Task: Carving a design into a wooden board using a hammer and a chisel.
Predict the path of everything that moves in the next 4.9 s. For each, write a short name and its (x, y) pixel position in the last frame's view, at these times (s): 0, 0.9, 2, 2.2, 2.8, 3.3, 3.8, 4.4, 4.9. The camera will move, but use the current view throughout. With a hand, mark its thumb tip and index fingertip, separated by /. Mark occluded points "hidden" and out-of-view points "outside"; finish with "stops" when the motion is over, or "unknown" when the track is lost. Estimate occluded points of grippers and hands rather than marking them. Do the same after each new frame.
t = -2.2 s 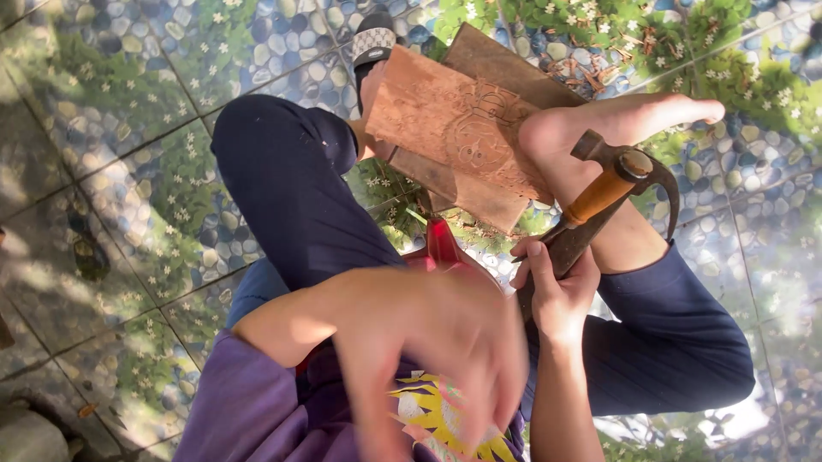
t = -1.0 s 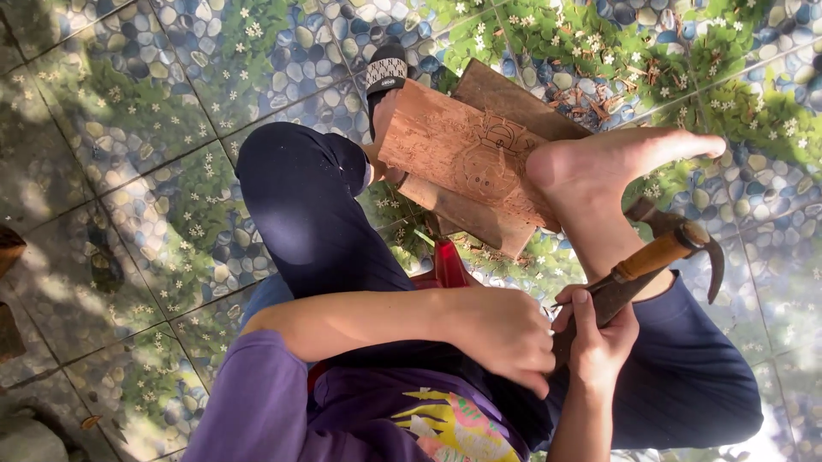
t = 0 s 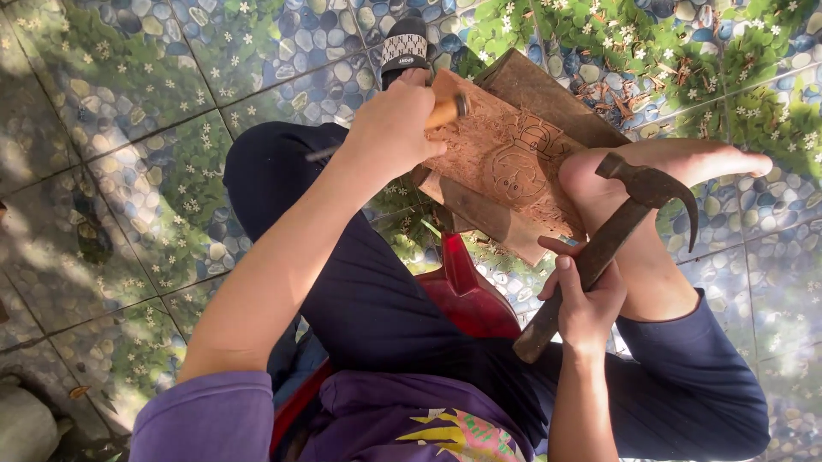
claw hammer with dark wooden handle: (611, 239) (677, 268) (758, 246) (751, 255) (748, 254) (742, 258) stops
chisel with orange handle: (401, 126) (377, 144) (391, 163) (391, 160) (401, 137) (387, 132) (393, 140) (403, 137) (404, 112)
left hand: (444, 154)/(425, 123) (410, 178)/(409, 134) (418, 177)/(411, 166) (413, 175)/(404, 165) (424, 150)/(404, 147) (409, 139)/(391, 142) (421, 154)/(407, 141) (420, 148)/(404, 147) (418, 125)/(406, 127)
right hand: (563, 254)/(564, 254) (619, 276)/(614, 278) (762, 227)/(738, 235) (754, 236)/(736, 240) (746, 234)/(733, 241) stops

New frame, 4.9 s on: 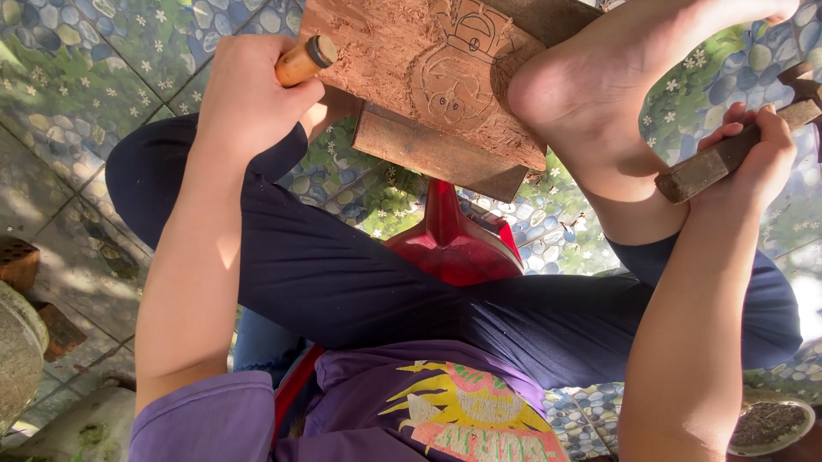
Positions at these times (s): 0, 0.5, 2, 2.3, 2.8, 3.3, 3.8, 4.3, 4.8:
claw hammer with dark wooden handle: (753, 139) (757, 137) (807, 207) (703, 227) (504, 46) (516, 43) stops
chisel with orange handle: (272, 77) (233, 25) (345, 59) (355, 77) (373, 66) (360, 48) (337, 32) (357, 36) (395, 34)
reddish carved wooden board: (426, 72) (426, 72) (455, 91) (448, 91) (469, 65) (470, 52) (470, 53) (468, 55) (471, 48)
left hand: (299, 86)/(278, 95) (290, 22)/outside (364, 73)/(365, 73) (362, 90)/(375, 82) (395, 87)/(391, 50) (388, 44)/(377, 35) (397, 51)/(373, 25) (423, 52)/(384, 16) (448, 58)/outside
right hand: (760, 110)/(751, 117) (760, 110)/(750, 120) (796, 181)/(786, 186) (660, 220)/(634, 240) (482, 77)/(482, 83) (493, 67)/(487, 84) (489, 65)/(482, 84) (487, 63)/(486, 79) (486, 61)/(486, 79)

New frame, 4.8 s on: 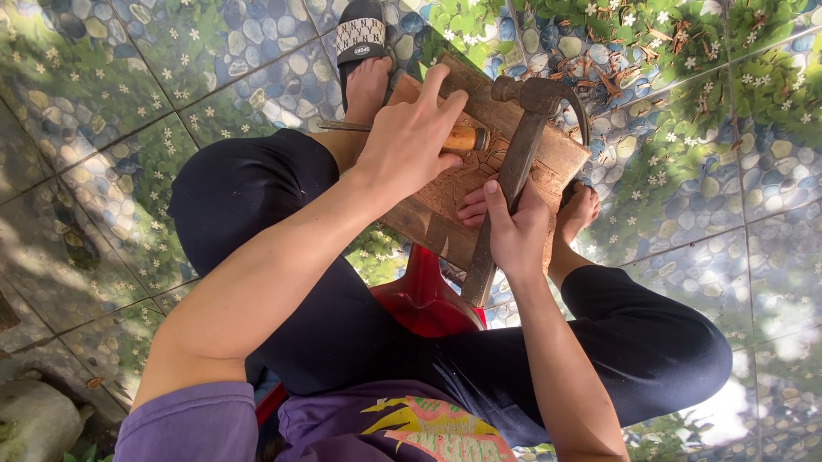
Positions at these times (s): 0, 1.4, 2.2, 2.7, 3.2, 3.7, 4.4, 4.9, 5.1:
claw hammer with dark wooden handle: (516, 167) (615, 260) (632, 250) (616, 288) (612, 276) (674, 262) (673, 248) (578, 258) (551, 250)
chisel with orange handle: (417, 133) (380, 179) (405, 160) (436, 175) (370, 149) (350, 135) (348, 144) stops
reddish carved wooden board: (478, 154) (468, 190) (485, 190) (487, 182) (492, 224) (509, 203) (507, 192) (505, 181) (506, 184)
left hand: (458, 161)/(454, 101) (432, 218)/(432, 133) (444, 174)/(468, 128) (465, 197)/(464, 132) (419, 163)/(397, 117) (413, 153)/(377, 139) (403, 164)/(377, 133) (402, 151)/(382, 133) (401, 155)/(381, 138)
right hand: (490, 180)/(487, 190) (593, 258)/(582, 256) (608, 244)/(596, 247) (583, 279)/(589, 289) (583, 270)/(585, 272) (617, 257)/(634, 256) (612, 243)/(628, 243) (559, 290)/(569, 293) (534, 285)/(553, 283)

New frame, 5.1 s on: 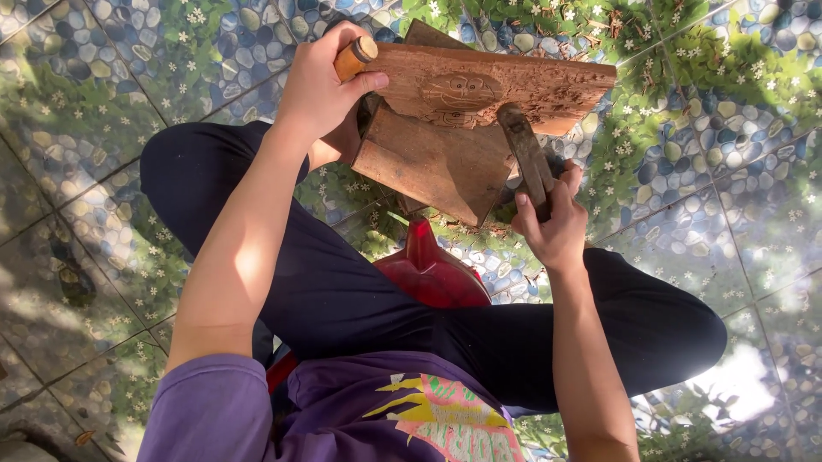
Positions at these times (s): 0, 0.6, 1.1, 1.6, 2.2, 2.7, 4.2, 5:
claw hammer with dark wooden handle: (532, 164) (568, 146) (524, 154) (521, 143) (520, 177) (505, 166) (532, 168) (585, 172)
chisel with orange handle: (343, 68) (343, 73) (342, 94) (345, 95) (401, 141) stops
reddish carved wooden board: (480, 90) (468, 93) (468, 123) (466, 128) (465, 129) (465, 125) (471, 126) (472, 131)
left hand: (388, 76)/(368, 60) (381, 80)/(351, 83) (388, 95)/(375, 91) (400, 96)/(374, 68) (454, 179)/(451, 93) (453, 178)/(454, 96) stops
right hand: (523, 199)/(540, 197) (556, 162)/(550, 180) (521, 180)/(540, 175) (517, 168)/(535, 181) (514, 200)/(535, 203) (503, 190)/(522, 198) (531, 194)/(550, 189) (583, 174)/(602, 168)

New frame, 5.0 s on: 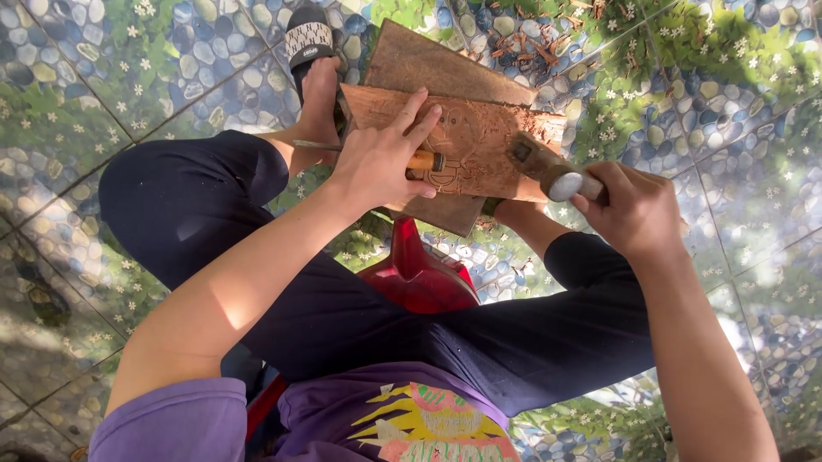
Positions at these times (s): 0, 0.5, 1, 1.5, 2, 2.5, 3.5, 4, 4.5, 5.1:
claw hammer with dark wooden handle: (573, 184) (563, 148) (574, 140) (550, 158) (561, 172) (596, 169) (602, 128) (597, 162) (641, 171) (597, 141)
chisel with orange handle: (383, 155) (382, 154) (385, 154) (391, 158) (396, 164) (399, 161) (399, 163) (401, 163) (405, 161) (388, 149)
reddish carved wooden board: (455, 144) (452, 146) (457, 144) (460, 147) (466, 152) (472, 150) (466, 153) (466, 156) (467, 156) (460, 145)
left hand: (436, 197)/(437, 109) (433, 199)/(438, 114) (434, 201)/(440, 115) (440, 200)/(445, 114) (445, 200)/(452, 118) (444, 202)/(451, 119) (441, 207)/(449, 123) (437, 208)/(450, 125) (438, 207)/(454, 123) (427, 190)/(439, 111)
right hand: (572, 187)/(590, 179) (556, 166)/(580, 159) (560, 161)/(586, 162) (554, 172)/(573, 165) (564, 183)/(583, 173) (579, 181)/(602, 174) (580, 157)/(598, 179) (588, 180)/(608, 201) (627, 164)/(604, 188) (565, 132)/(563, 160)

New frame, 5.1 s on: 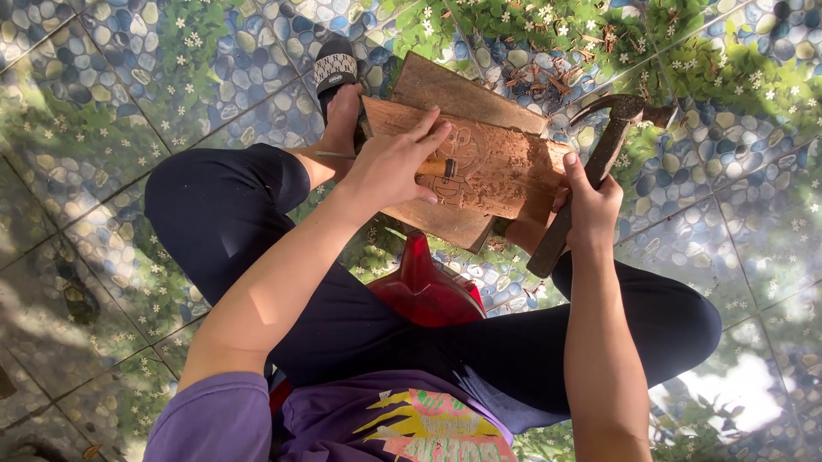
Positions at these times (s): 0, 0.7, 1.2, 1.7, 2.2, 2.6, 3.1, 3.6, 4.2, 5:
claw hammer with dark wooden handle: (601, 162) (649, 167) (532, 247) (489, 237) (516, 239) (526, 228) (532, 216) (531, 188) (508, 231) (483, 246)
chisel with orange handle: (398, 163) (363, 128) (377, 160) (381, 160) (385, 163) (390, 158) (395, 159) (397, 157) (385, 144) (287, 66)
reddish carved wooden board: (467, 162) (444, 149) (443, 150) (440, 146) (443, 149) (443, 149) (447, 147) (446, 145) (449, 145) (421, 146)
left hand: (434, 202)/(447, 129) (418, 152)/(399, 90) (409, 193)/(408, 111) (406, 198)/(407, 114) (406, 193)/(408, 115) (406, 190)/(411, 115) (407, 187)/(411, 114) (407, 187)/(415, 112) (410, 171)/(412, 106) (319, 47)/(315, 60)
right hand: (569, 153)/(568, 179) (591, 170)/(608, 182) (534, 254)/(516, 246) (472, 247)/(470, 259) (492, 247)/(485, 260) (506, 235)/(499, 255) (517, 217)/(507, 242) (511, 187)/(506, 215) (493, 227)/(488, 249) (466, 242)/(465, 261)

